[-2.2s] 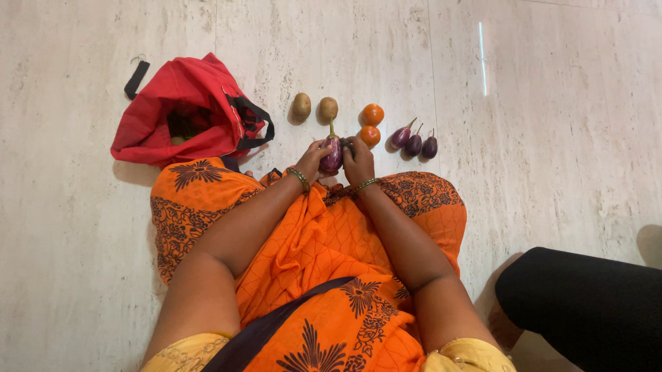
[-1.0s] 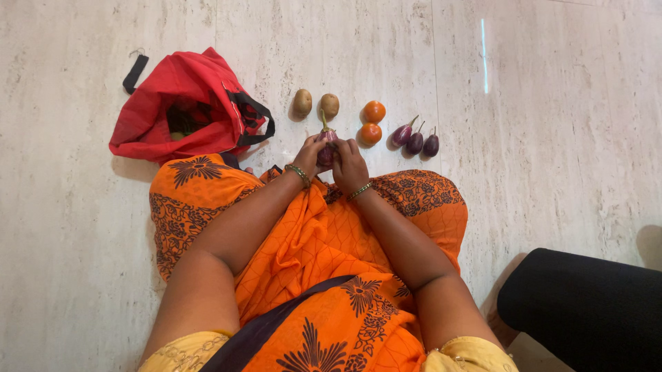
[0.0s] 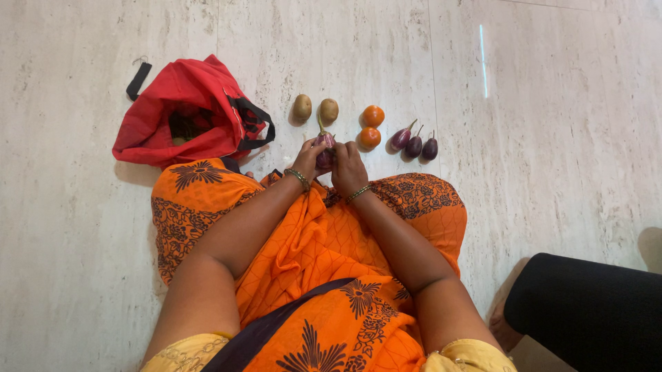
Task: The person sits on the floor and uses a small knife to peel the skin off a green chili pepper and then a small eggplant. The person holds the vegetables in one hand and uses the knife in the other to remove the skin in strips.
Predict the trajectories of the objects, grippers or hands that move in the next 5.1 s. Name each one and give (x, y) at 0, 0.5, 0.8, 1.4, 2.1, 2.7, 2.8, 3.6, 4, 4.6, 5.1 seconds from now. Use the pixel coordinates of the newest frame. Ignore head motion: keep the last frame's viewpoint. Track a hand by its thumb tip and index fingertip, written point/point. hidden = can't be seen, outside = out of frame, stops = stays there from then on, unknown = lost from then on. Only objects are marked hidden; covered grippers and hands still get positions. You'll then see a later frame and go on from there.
small dark green scraping tool: (332, 151) (349, 142) (334, 148) (349, 139) (344, 142) (328, 149) (331, 148) (328, 148) (338, 143) (331, 145) (348, 139)
left hand: (324, 142)/(322, 138) (334, 147)/(332, 141) (323, 140)/(320, 136) (334, 151)/(336, 145) (331, 144)/(331, 140) (320, 137)/(320, 133) (321, 138)/(320, 134) (320, 139)/(320, 135) (326, 146)/(326, 141) (319, 139)/(320, 135) (330, 149)/(333, 146)
right hand: (336, 158)/(334, 144) (350, 146)/(351, 139) (340, 155)/(336, 143) (352, 143)/(349, 134) (348, 149)/(344, 135) (336, 157)/(330, 143) (338, 156)/(331, 143) (337, 157)/(329, 143) (344, 151)/(338, 139) (337, 152)/(333, 141) (349, 143)/(347, 135)

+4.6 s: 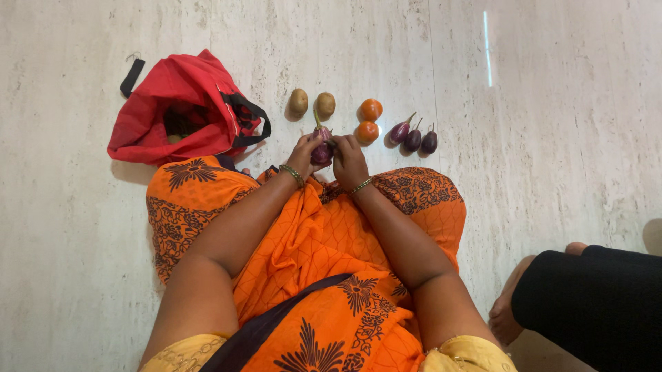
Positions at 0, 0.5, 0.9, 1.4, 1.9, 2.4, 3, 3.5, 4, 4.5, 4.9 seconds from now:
purple striped eggplant with long green stem: (322, 147) (333, 156) (323, 147) (326, 149) (332, 155) (326, 147) (332, 158) (332, 156) (321, 146) (336, 159) (324, 149)
small dark green scraping tool: (331, 144) (348, 137) (331, 145) (337, 141) (342, 141) (332, 151) (345, 144) (346, 142) (324, 153) (348, 141) (329, 149)
left hand: (319, 137)/(320, 133) (331, 148)/(334, 145) (322, 137)/(322, 134) (324, 140)/(324, 135) (331, 144)/(331, 139) (324, 139)/(325, 136) (333, 148)/(332, 144) (334, 148)/(332, 144) (321, 136)/(318, 133) (338, 152)/(337, 146) (321, 136)/(323, 133)
right hand: (337, 151)/(333, 139) (349, 141)/(347, 133) (337, 155)/(332, 138) (341, 146)/(335, 135) (347, 147)/(342, 136) (341, 159)/(333, 145) (348, 149)/(343, 139) (349, 148)/(345, 139) (335, 160)/(327, 146) (352, 144)/(347, 136) (338, 157)/(331, 142)

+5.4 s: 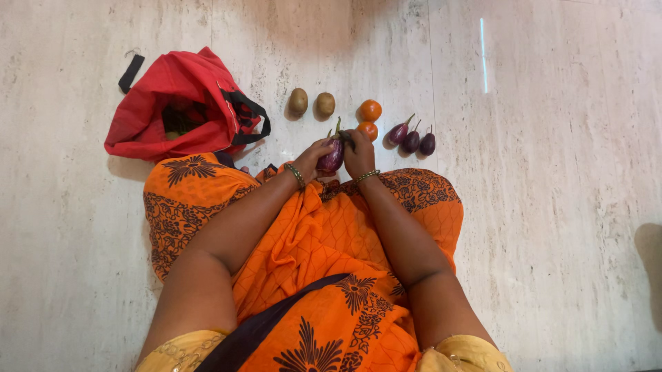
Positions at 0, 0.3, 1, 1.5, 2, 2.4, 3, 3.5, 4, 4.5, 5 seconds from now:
purple striped eggplant with long green stem: (331, 155) (318, 145) (322, 152) (328, 157) (316, 146) (330, 155) (319, 146) (327, 156) (322, 154) (322, 149) (328, 156)
small dark green scraping tool: (346, 136) (321, 148) (332, 142) (342, 137) (323, 148) (344, 137) (319, 150) (341, 140) (332, 144) (331, 144) (343, 139)
left hand: (330, 145)/(335, 139) (315, 133)/(318, 129) (318, 137)/(323, 132) (330, 145)/(334, 142) (310, 128)/(317, 129) (328, 143)/(332, 136) (317, 138)/(319, 131) (326, 142)/(332, 138) (320, 140)/(322, 136) (320, 139)/(319, 132) (331, 149)/(330, 138)
right hand: (347, 140)/(344, 132) (331, 156)/(323, 143) (339, 150)/(332, 139) (344, 141)/(341, 133) (330, 155)/(322, 143) (346, 142)/(343, 133) (328, 156)/(322, 143) (341, 142)/(339, 135) (336, 152)/(332, 141) (336, 153)/(331, 139) (345, 143)/(342, 134)

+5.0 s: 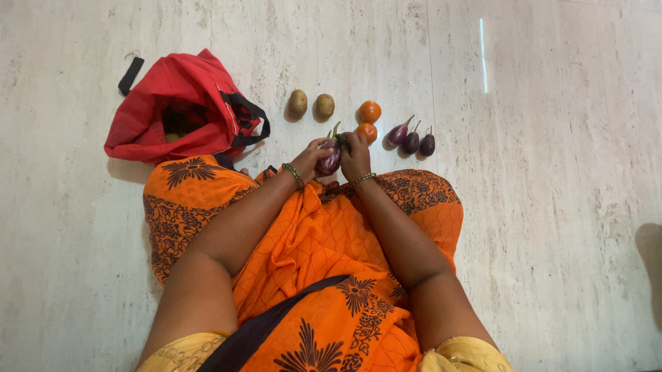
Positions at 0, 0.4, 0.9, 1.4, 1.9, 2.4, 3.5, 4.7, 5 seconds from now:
purple striped eggplant with long green stem: (328, 157) (318, 148) (326, 158) (318, 147) (329, 159) (318, 151) (329, 158) (316, 147) (329, 156)
small dark green scraping tool: (342, 141) (326, 147) (337, 141) (317, 152) (342, 139) (320, 151) (341, 140) (322, 151) (341, 136)
left hand: (330, 150)/(330, 139) (317, 137)/(315, 130) (327, 144)/(330, 140) (316, 135)/(316, 130) (331, 145)/(332, 140) (316, 137)/(318, 133) (328, 143)/(331, 140) (312, 134)/(318, 132) (328, 143)/(332, 141)
right hand: (344, 144)/(342, 135) (333, 156)/(327, 143) (340, 146)/(337, 138) (328, 160)/(321, 145) (345, 145)/(343, 134) (328, 159)/(321, 144) (343, 144)/(340, 135) (329, 158)/(321, 143) (344, 143)/(339, 134)

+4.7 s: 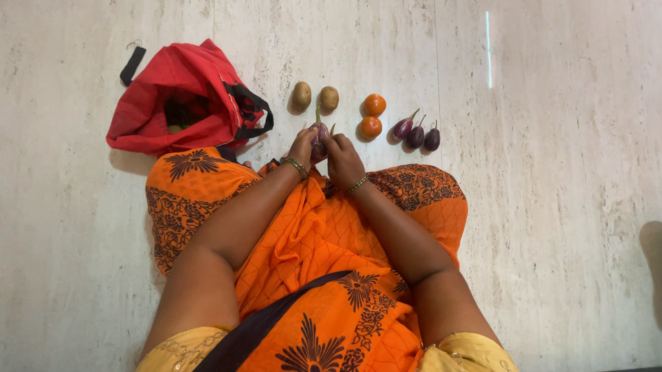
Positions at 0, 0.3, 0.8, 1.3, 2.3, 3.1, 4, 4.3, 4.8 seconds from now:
purple striped eggplant with long green stem: (319, 142) (331, 151) (320, 144) (333, 152) (333, 153) (327, 152) (323, 147) (333, 154) (320, 145)
small dark green scraping tool: (325, 146) (344, 131) (321, 147) (346, 132) (348, 132) (336, 138) (334, 139) (349, 133) (323, 142)
left hand: (315, 129)/(320, 127) (331, 138)/(335, 136) (318, 130)/(321, 128) (332, 138)/(336, 135) (334, 140)/(340, 140) (328, 135)/(330, 131) (319, 134)/(325, 128) (331, 143)/(337, 138) (317, 130)/(322, 130)
right hand: (332, 154)/(323, 138) (347, 139)/(342, 129) (331, 154)/(323, 139) (349, 137)/(346, 128) (350, 138)/(346, 129) (341, 144)/(336, 134) (340, 148)/(333, 133) (350, 138)/(353, 129) (333, 151)/(326, 137)

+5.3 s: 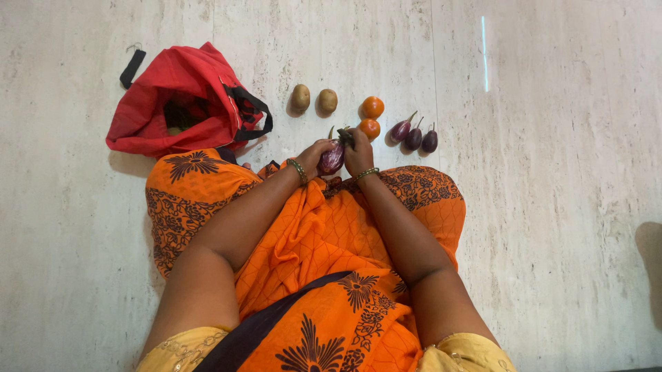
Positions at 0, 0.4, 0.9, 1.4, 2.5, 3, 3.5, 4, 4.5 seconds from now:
purple striped eggplant with long green stem: (332, 157) (317, 145) (332, 157) (318, 145) (319, 146) (329, 154) (324, 152) (325, 152) (329, 154)
small dark green scraping tool: (345, 136) (320, 146) (344, 136) (317, 147) (320, 144) (340, 136) (330, 141) (333, 142) (339, 139)
left hand: (332, 143)/(337, 142) (313, 130)/(319, 131) (334, 144)/(337, 141) (312, 130)/(320, 133) (315, 133)/(316, 127) (328, 138)/(335, 141) (324, 134)/(329, 134) (320, 135)/(323, 131) (329, 141)/(331, 135)
right hand: (348, 141)/(347, 131) (331, 155)/(323, 141) (347, 139)/(346, 131) (327, 155)/(322, 142) (330, 154)/(323, 141) (345, 142)/(342, 133) (338, 150)/(332, 137) (340, 148)/(334, 137) (345, 143)/(340, 134)

